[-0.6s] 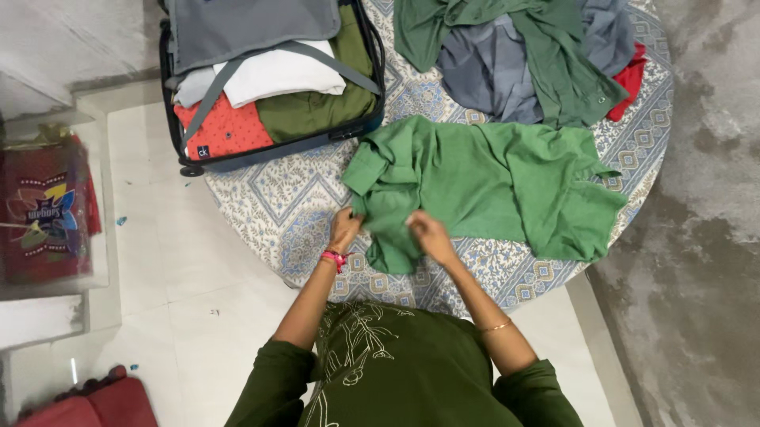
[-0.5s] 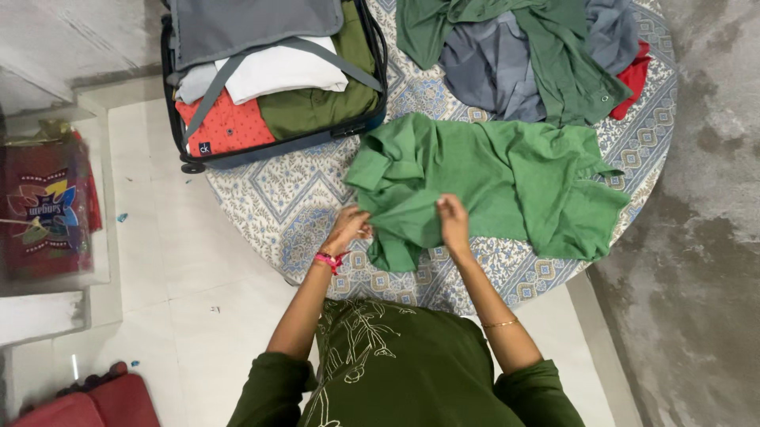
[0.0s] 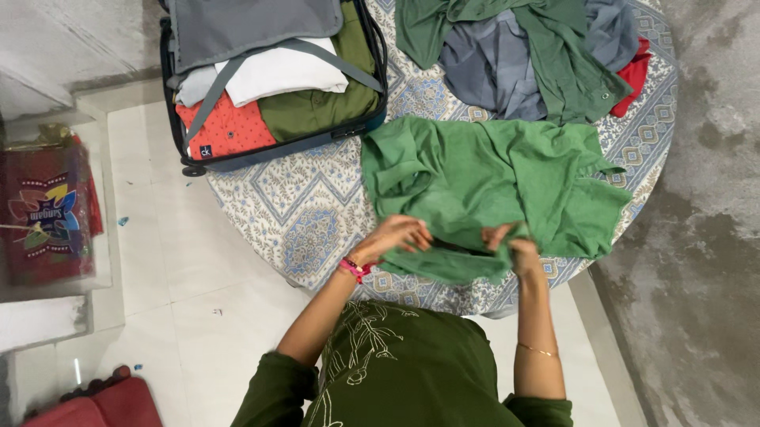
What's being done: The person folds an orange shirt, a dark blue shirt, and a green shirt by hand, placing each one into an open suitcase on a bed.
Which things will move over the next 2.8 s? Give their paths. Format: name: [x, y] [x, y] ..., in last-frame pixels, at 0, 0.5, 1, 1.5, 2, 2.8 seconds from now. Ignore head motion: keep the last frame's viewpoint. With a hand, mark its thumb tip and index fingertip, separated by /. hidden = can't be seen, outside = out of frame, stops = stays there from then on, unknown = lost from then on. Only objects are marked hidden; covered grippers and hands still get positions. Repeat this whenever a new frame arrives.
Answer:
bright green long-sleeved shirt: [484, 183] [483, 185] [486, 182] [499, 178] [495, 178] [477, 177]
left hand: [420, 225]/[424, 235] [387, 192]/[380, 183] [389, 43]/[388, 24] [400, 52]/[400, 43] [426, 176]/[412, 142] [361, 176]/[356, 167]
right hand: [506, 245]/[490, 243] [441, 270]/[434, 241] [452, 288]/[444, 263] [440, 262]/[437, 250] [454, 233]/[453, 224] [410, 258]/[405, 241]

